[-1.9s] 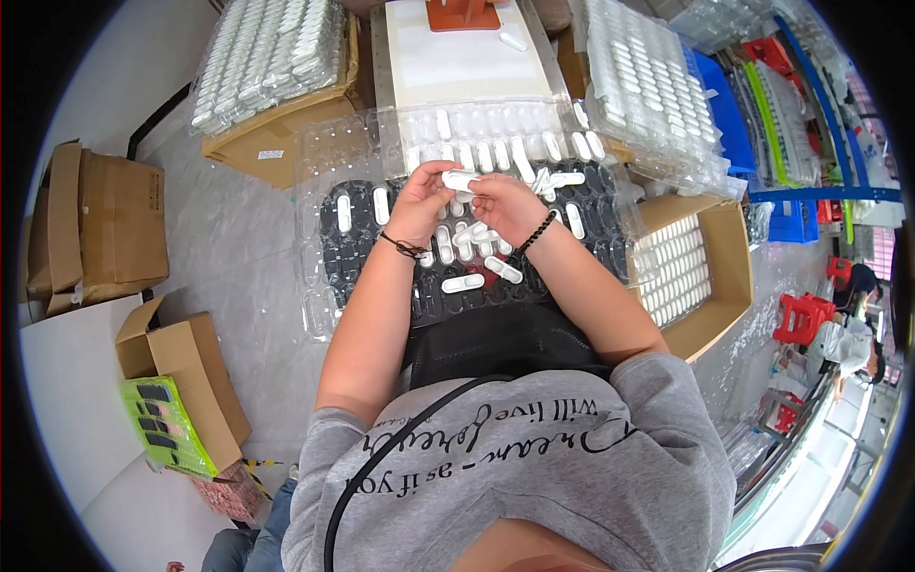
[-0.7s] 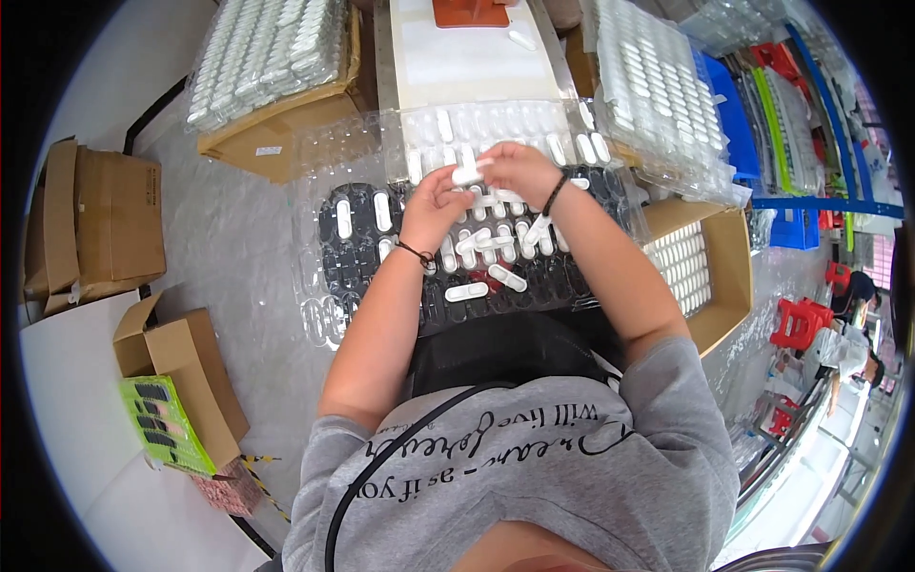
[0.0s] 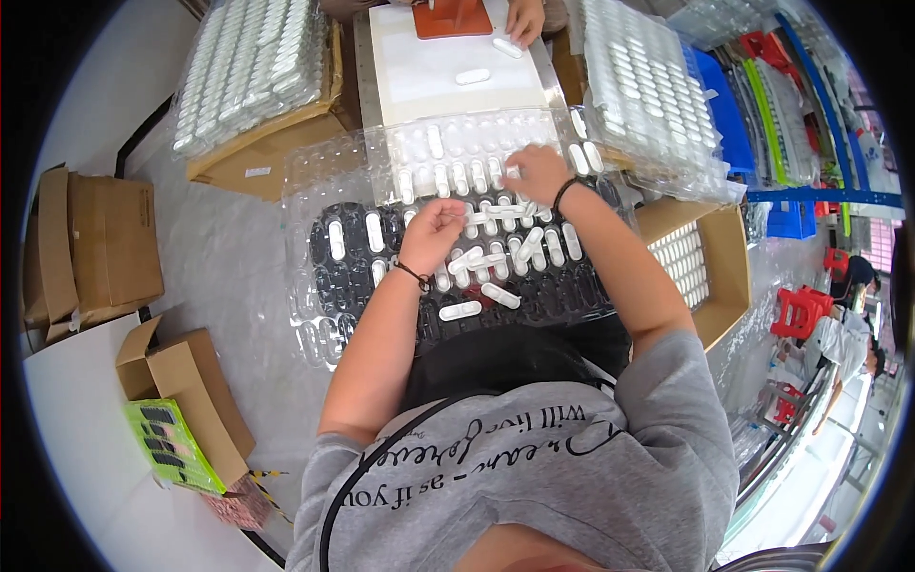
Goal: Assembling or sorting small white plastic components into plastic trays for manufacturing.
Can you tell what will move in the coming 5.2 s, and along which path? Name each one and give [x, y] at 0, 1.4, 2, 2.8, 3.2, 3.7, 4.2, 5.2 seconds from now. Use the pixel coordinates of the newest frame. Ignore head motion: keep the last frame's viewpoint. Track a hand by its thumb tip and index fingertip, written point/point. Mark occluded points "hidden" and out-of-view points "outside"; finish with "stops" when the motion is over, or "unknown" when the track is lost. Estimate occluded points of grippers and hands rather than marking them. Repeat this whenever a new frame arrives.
white oblong plastic shell: [578, 159] [574, 159] [574, 152] [446, 218] [457, 217] [470, 225] [470, 238] [468, 222]
left hand: [463, 223]/[463, 211] [438, 212]/[437, 195] [448, 219]/[451, 211] [446, 219]/[449, 200] [454, 224]/[455, 199] [459, 215]/[471, 205] [465, 221]/[473, 206] [466, 228]/[464, 196]
right hand: [514, 172]/[517, 162] [558, 170]/[566, 156] [573, 164]/[590, 156] [489, 222]/[468, 219] [479, 226]/[475, 217] [486, 228]/[482, 223] [474, 226]/[474, 219] [482, 226]/[485, 218]

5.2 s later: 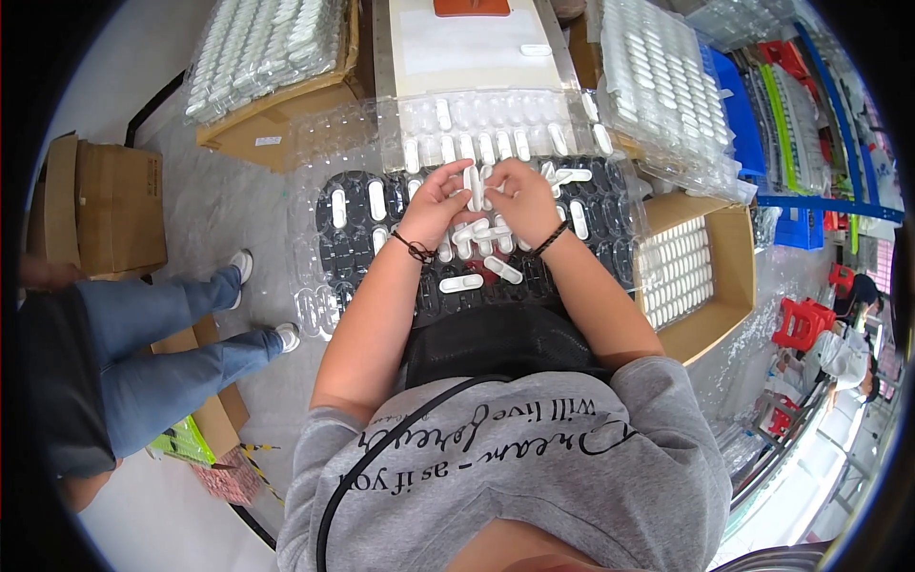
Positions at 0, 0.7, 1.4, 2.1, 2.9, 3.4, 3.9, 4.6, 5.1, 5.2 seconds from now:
white oblong plastic shell: [473, 187] [474, 184] [475, 195] [491, 68] [496, 44] hidden hidden hidden hidden hidden
white oblong plastic shell: [558, 139] [558, 139] [558, 139] [550, 133] [541, 127] [450, 178] [466, 173] [463, 175] stops
left hand: [471, 196]/[471, 165] [467, 191]/[471, 163] [470, 196]/[475, 183] [454, 179]/[462, 172] [458, 180]/[465, 168] [445, 167]/[460, 158] [461, 181]/[464, 162] [457, 177]/[467, 165] [452, 180]/[452, 165] [453, 180]/[453, 165]
right hand: [487, 194]/[491, 186] [483, 194]/[502, 189] [479, 202]/[478, 190] [502, 73]/[510, 80] [529, 141]/[535, 136] [478, 185]/[474, 173] [480, 188]/[479, 176] [473, 188]/[481, 184] [472, 191]/[469, 183] [472, 189]/[468, 179]

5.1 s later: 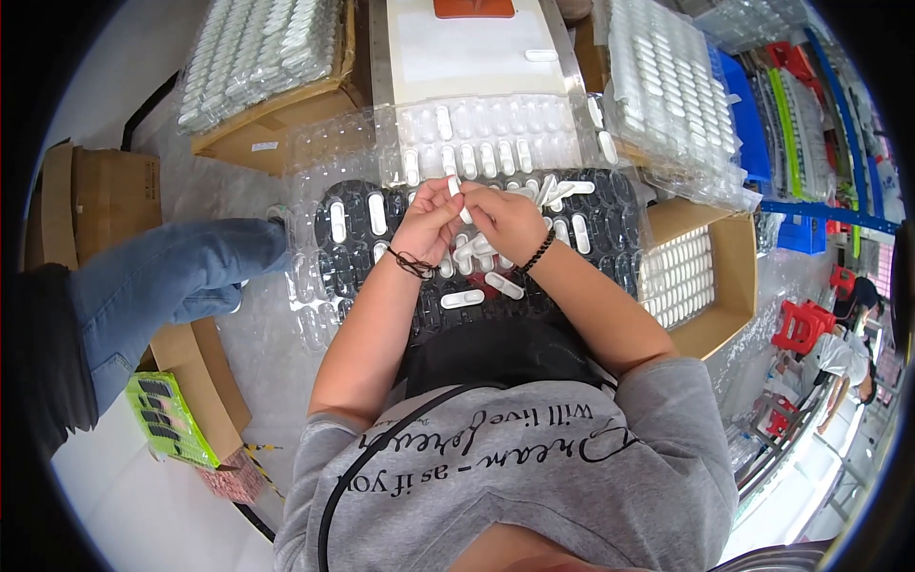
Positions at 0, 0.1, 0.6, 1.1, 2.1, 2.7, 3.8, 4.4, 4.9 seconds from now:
white oblong plastic shell: [459, 199] [459, 198] [462, 191] [437, 165] [489, 75] [474, 69] stops
left hand: [454, 200]/[454, 183] [455, 199]/[455, 183] [452, 186]/[462, 176] [441, 182]/[440, 164] [443, 189]/[435, 170] [462, 194]/[456, 168] [470, 203]/[464, 177] [466, 204]/[464, 177] [464, 201]/[463, 169]
right hand: [474, 213]/[471, 204] [475, 210]/[471, 200] [465, 174]/[459, 168] [453, 171]/[454, 161] [490, 71]/[490, 82] [521, 146]/[515, 140] [490, 193]/[489, 189] [487, 195]/[485, 195] [480, 202]/[481, 198]

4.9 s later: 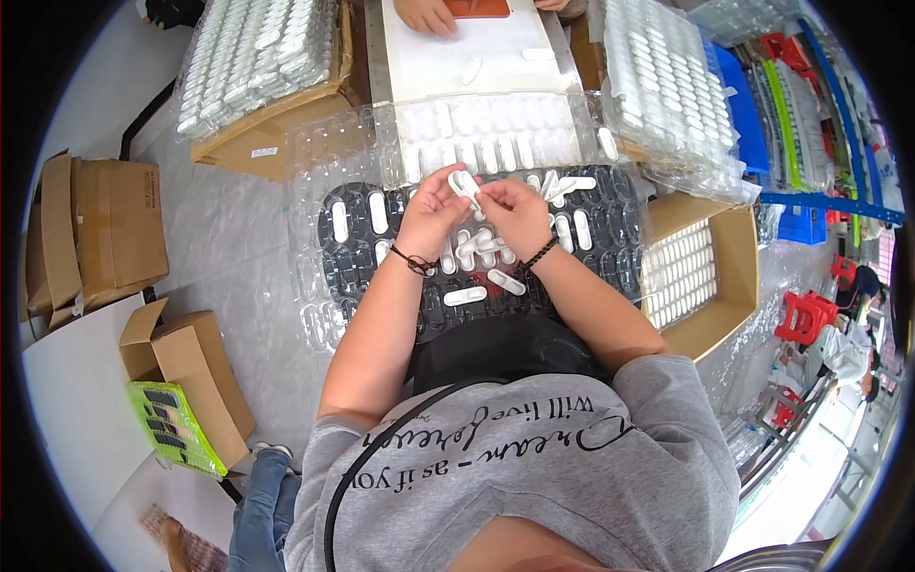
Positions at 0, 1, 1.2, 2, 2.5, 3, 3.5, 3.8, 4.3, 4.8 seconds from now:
white oblong plastic shell: [465, 187] [471, 203] [473, 209] [480, 69] stops
white oblong plastic shell: [608, 143] [608, 143] [608, 143] hidden hidden [468, 199] [471, 195] [475, 199] stops
left hand: [466, 200]/[464, 168] [466, 208]/[476, 192] [468, 211]/[479, 199] [473, 204]/[477, 193] [472, 204]/[478, 195] [483, 213]/[479, 184] [473, 198]/[465, 177] [468, 197]/[470, 177] [468, 200]/[473, 179] [470, 202]/[474, 184]
right hand: [482, 201]/[483, 197] [487, 214]/[484, 200] [490, 219]/[488, 209] [575, 114]/[580, 114] [603, 141]/[611, 141] [502, 200]/[499, 198] [552, 188]/[553, 168] [521, 208]/[511, 186] [483, 212]/[479, 203] [484, 211]/[480, 201]

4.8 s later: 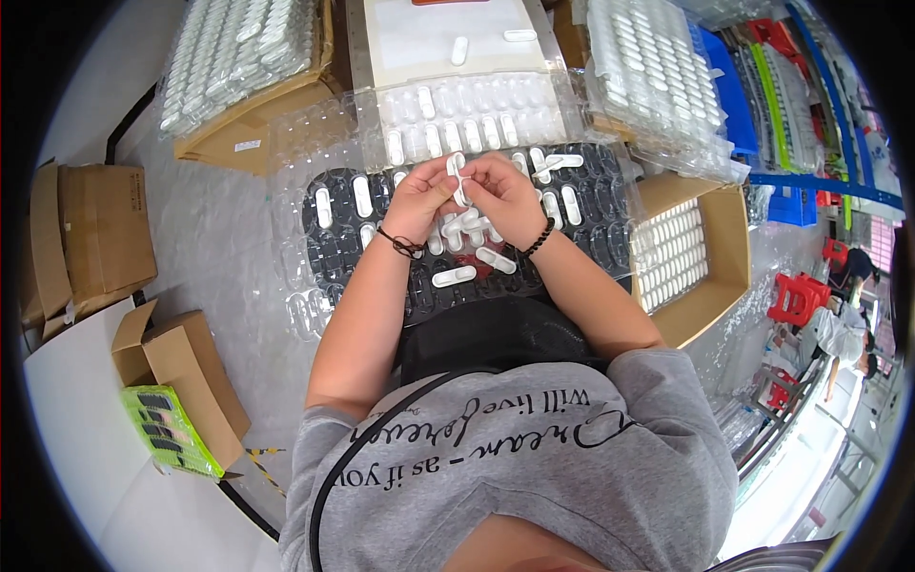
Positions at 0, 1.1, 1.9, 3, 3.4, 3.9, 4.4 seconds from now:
white oblong plastic shell: [459, 179] [474, 43] [485, 33] stops
right hand: [468, 188]/[463, 178] [483, 59]/[480, 53] [482, 150]/[488, 154] [499, 137]/[502, 137] [495, 131]/[499, 133] [480, 163]/[480, 158] [474, 167]/[478, 164]

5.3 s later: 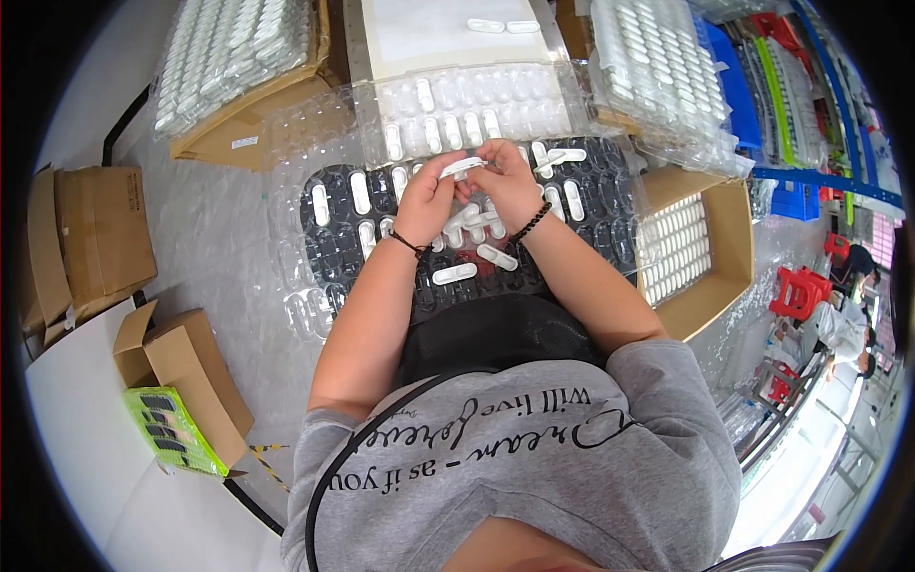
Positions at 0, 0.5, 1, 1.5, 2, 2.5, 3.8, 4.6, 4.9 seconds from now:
clear plastic tray: [445, 187] [445, 187] [445, 187] [445, 187] [445, 187] [445, 187] [443, 196] [441, 189] [445, 161]
white oblong plastic shell: [462, 167] [461, 173] [462, 133] [500, 38] stops
left hand: [453, 180]/[467, 158] [452, 181]/[467, 164] [452, 173]/[447, 149] [460, 183]/[464, 162] [465, 183]/[470, 166] [459, 195]/[459, 176] [297, 253]/[282, 236] [292, 255]/[257, 239] [289, 220]/[256, 203]
right hand: [473, 173]/[478, 160] [472, 179]/[472, 168] [476, 133]/[477, 124] [510, 39]/[509, 41] [558, 154]/[554, 146] [553, 163]/[550, 156] [574, 137]/[559, 140] [592, 167]/[618, 138] [606, 157]/[623, 146]

